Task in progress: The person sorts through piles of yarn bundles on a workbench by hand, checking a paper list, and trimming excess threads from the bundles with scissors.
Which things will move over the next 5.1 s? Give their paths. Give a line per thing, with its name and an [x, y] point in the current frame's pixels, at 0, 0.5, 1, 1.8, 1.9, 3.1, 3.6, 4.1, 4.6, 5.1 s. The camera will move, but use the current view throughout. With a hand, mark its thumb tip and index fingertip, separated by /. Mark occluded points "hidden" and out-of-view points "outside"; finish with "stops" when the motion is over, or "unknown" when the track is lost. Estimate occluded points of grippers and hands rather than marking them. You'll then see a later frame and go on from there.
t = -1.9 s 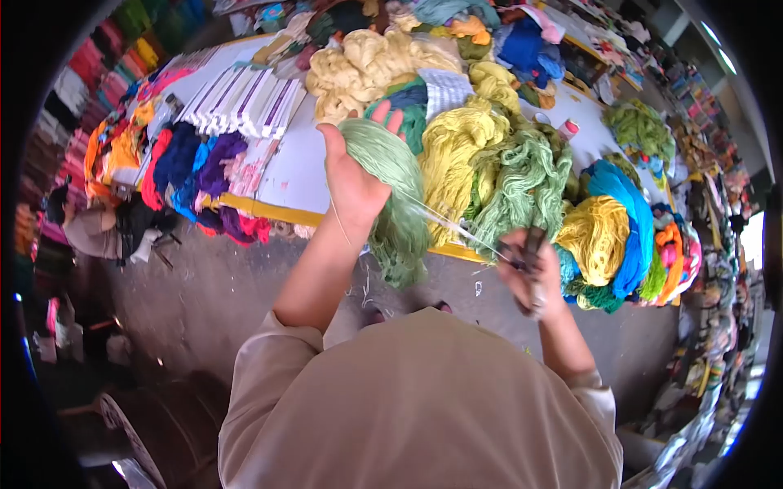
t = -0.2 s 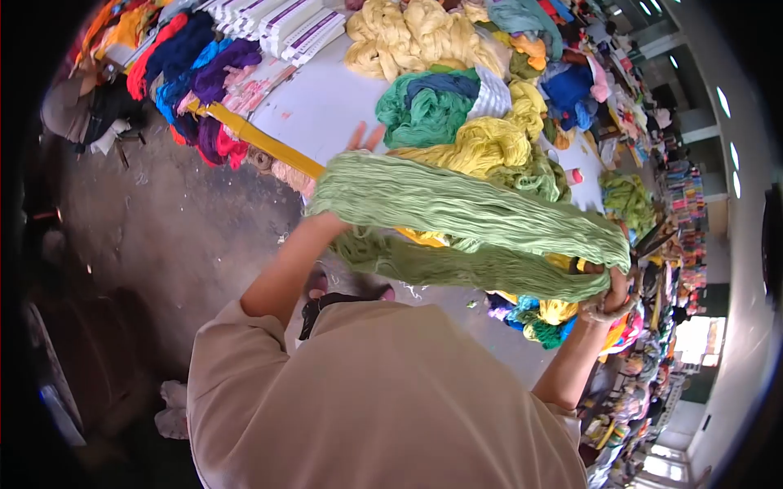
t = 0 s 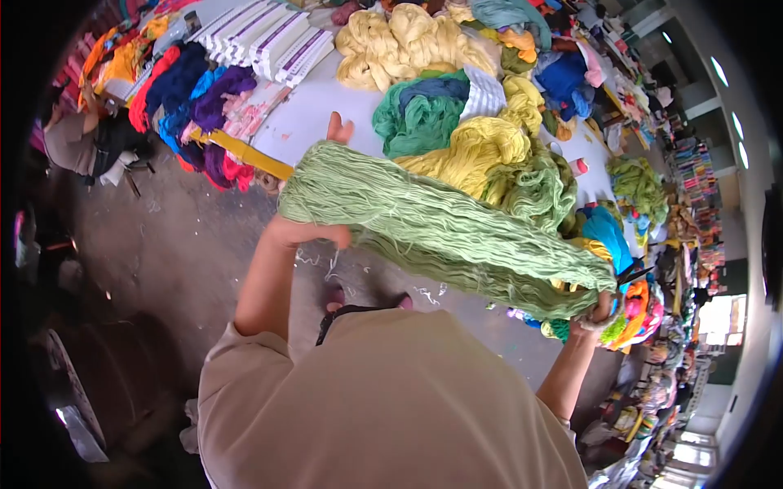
light green yarn skein: [447, 220] [456, 203] [435, 190] [449, 207] [451, 209] [459, 215] [444, 191] [453, 203] [456, 215] [430, 195]
large scissors with wrapped handle: [612, 291] [526, 287] [468, 270] [503, 257] [504, 254] [549, 258] [489, 276] [471, 270] [546, 263] [584, 291]
left hand: [352, 235]/[345, 124] [409, 131]/[494, 130] [386, 123]/[455, 122] [426, 148]/[476, 154] [422, 147]/[482, 162] [455, 258]/[485, 169] [397, 123]/[469, 123] [422, 140]/[481, 148] [432, 151]/[487, 160] [392, 121]/[453, 124]
right hand: [608, 293]/[604, 265] [504, 296]/[509, 262] [454, 294]/[446, 270] [470, 268]/[483, 238] [482, 250]/[495, 217] [505, 273]/[544, 210] [475, 296]/[469, 259] [458, 293]/[450, 266] [519, 268]/[527, 231] [565, 305]/[565, 273]

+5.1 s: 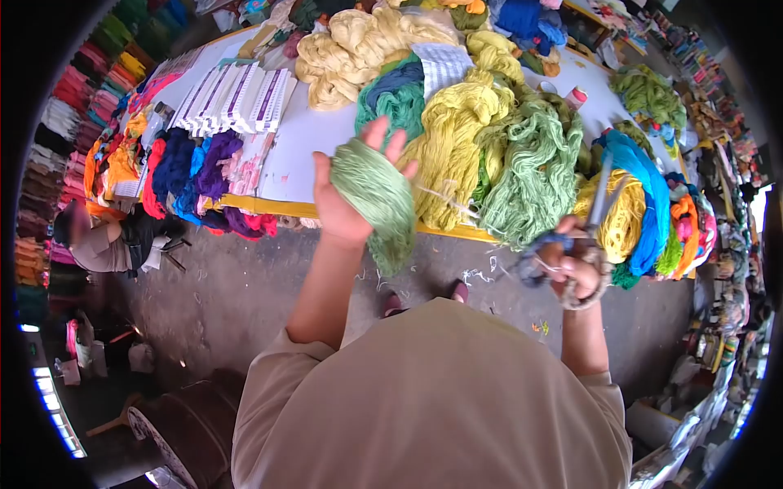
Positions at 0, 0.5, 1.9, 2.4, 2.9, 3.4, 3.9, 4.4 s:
light green yarn skein: [379, 198] [454, 206] [390, 203] [408, 205] [412, 208] [348, 198] [420, 216] [419, 201]
large scissors with wrapped handle: [585, 242] [520, 233] [434, 254] [477, 228] [474, 229] [564, 287] [533, 219] [552, 199]
left hand: [314, 149]/[375, 122] [512, 265]/[510, 161] [349, 160]/[404, 141] [359, 158]/[417, 140] [359, 155]/[433, 149] [304, 162]/[352, 125] [429, 242]/[426, 171] [297, 142]/[334, 113]
right hand: [564, 266]/[557, 228] [470, 273]/[516, 177] [417, 284]/[415, 254] [463, 254]/[450, 206] [465, 230]/[453, 198] [561, 286]/[562, 262] [494, 260]/[509, 185] [540, 206]/[523, 184]

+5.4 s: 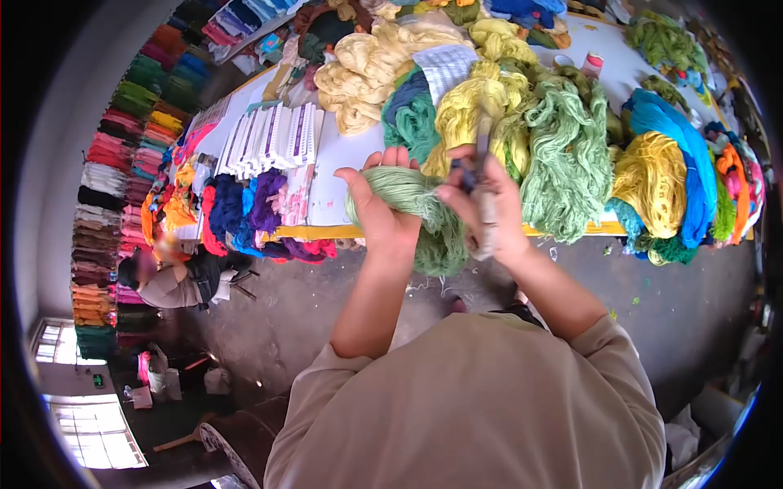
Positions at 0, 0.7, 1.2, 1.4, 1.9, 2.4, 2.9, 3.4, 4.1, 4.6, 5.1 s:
light green yarn skein: [416, 205] [375, 203] [354, 227] [349, 247] [317, 274] [314, 280] [343, 268] [361, 228] [389, 220] [263, 235] [286, 130]
large scissors with wrapped handle: [477, 183] [416, 226] [314, 267] [290, 287] [267, 315] [267, 314] [316, 294] [486, 206] [589, 128] [515, 70] hidden
left hand: [334, 172]/[377, 157] [303, 163]/[317, 160] [265, 235]/[298, 240] [274, 237]/[304, 256] [266, 256]/[297, 270] [290, 272]/[319, 285] [307, 250]/[334, 265] [290, 218]/[320, 218] [275, 209]/[302, 218] [134, 162]/[174, 207] [220, 225]/[231, 226]
right hand: [441, 192]/[452, 156] [422, 245]/[406, 252] [363, 275]/[371, 261] [354, 286]/[365, 270] [348, 302]/[356, 309] [347, 300]/[357, 312] [375, 289]/[380, 308] [453, 232]/[441, 278] [579, 130]/[584, 116] [391, 282]/[355, 246] [320, 109]/[323, 111]

